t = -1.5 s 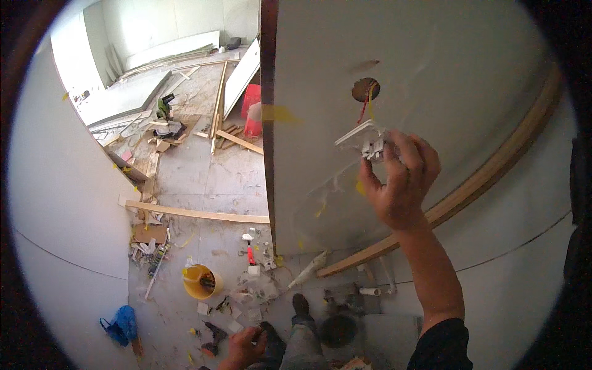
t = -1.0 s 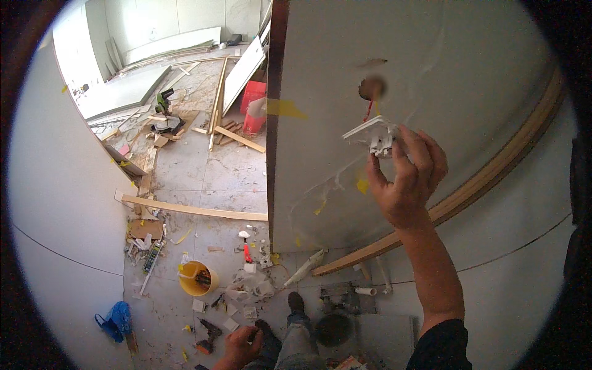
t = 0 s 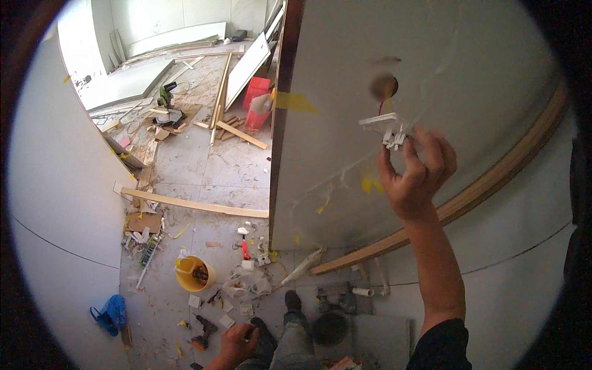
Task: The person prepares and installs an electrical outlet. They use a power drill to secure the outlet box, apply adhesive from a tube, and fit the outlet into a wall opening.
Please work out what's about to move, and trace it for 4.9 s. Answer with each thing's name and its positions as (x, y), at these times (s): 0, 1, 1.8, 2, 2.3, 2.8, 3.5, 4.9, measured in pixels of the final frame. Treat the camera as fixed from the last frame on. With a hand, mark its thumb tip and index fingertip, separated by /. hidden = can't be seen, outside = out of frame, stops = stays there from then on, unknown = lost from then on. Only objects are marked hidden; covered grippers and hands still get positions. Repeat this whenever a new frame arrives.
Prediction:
white electrical outlet: (388, 129) (395, 130) (393, 132) (393, 130) (399, 132) (406, 130) (412, 128) (406, 119)
right hand: (387, 143)/(404, 142) (395, 144)/(410, 144) (394, 143)/(408, 145) (392, 143)/(409, 143) (397, 145)/(416, 140) (402, 145)/(423, 138) (403, 146)/(425, 137) (404, 139)/(426, 119)

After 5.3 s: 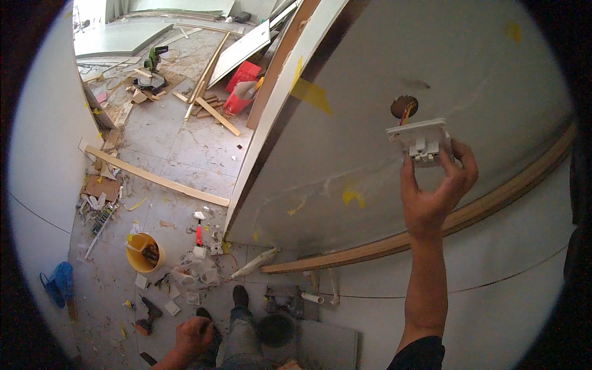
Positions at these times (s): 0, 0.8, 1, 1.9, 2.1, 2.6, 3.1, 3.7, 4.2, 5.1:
white electrical outlet: (421, 140) (416, 128) (415, 124) (413, 114) (412, 115) (411, 106) (412, 108) (412, 110) (410, 108) (416, 104)
left hand: (210, 328)/(207, 325) (210, 328)/(207, 325) (213, 328)/(209, 324) (218, 330)/(212, 317) (227, 312)/(222, 307) (253, 279)/(250, 274) (299, 178)/(305, 165) (321, 152)/(323, 142) (356, 109)/(388, 82) (384, 100)/(414, 85)
right hand: (408, 158)/(441, 147) (414, 148)/(441, 131) (412, 147)/(440, 129) (409, 136)/(434, 116) (409, 137)/(432, 118) (410, 129)/(433, 111) (411, 132)/(434, 110) (411, 133)/(432, 113) (408, 129)/(430, 110) (407, 127)/(424, 110)

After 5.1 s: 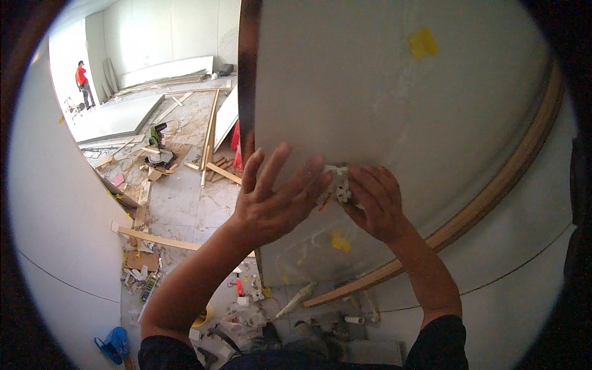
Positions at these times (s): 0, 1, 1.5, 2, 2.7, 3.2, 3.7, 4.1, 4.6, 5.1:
left hand: (308, 195)/(324, 179) (313, 196)/(327, 181) (316, 192)/(328, 177) (313, 193)/(327, 178) (259, 248)/(270, 229) (279, 216)/(288, 199) (317, 186)/(332, 164) (323, 183)/(335, 160) (325, 183)/(343, 160) (327, 184)/(339, 168)

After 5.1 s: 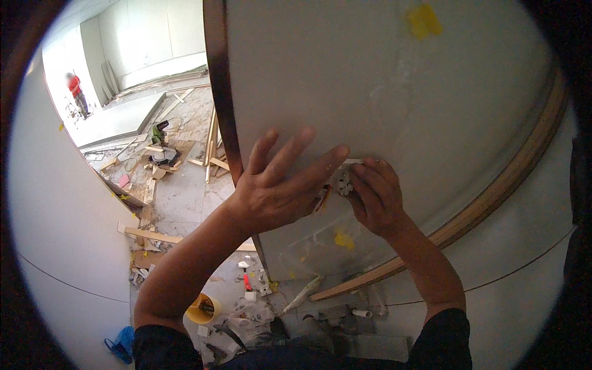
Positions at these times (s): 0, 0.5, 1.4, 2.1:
left hand: (319, 182)/(331, 164) (311, 187)/(318, 179) (309, 208)/(312, 204) (307, 208)/(320, 201)

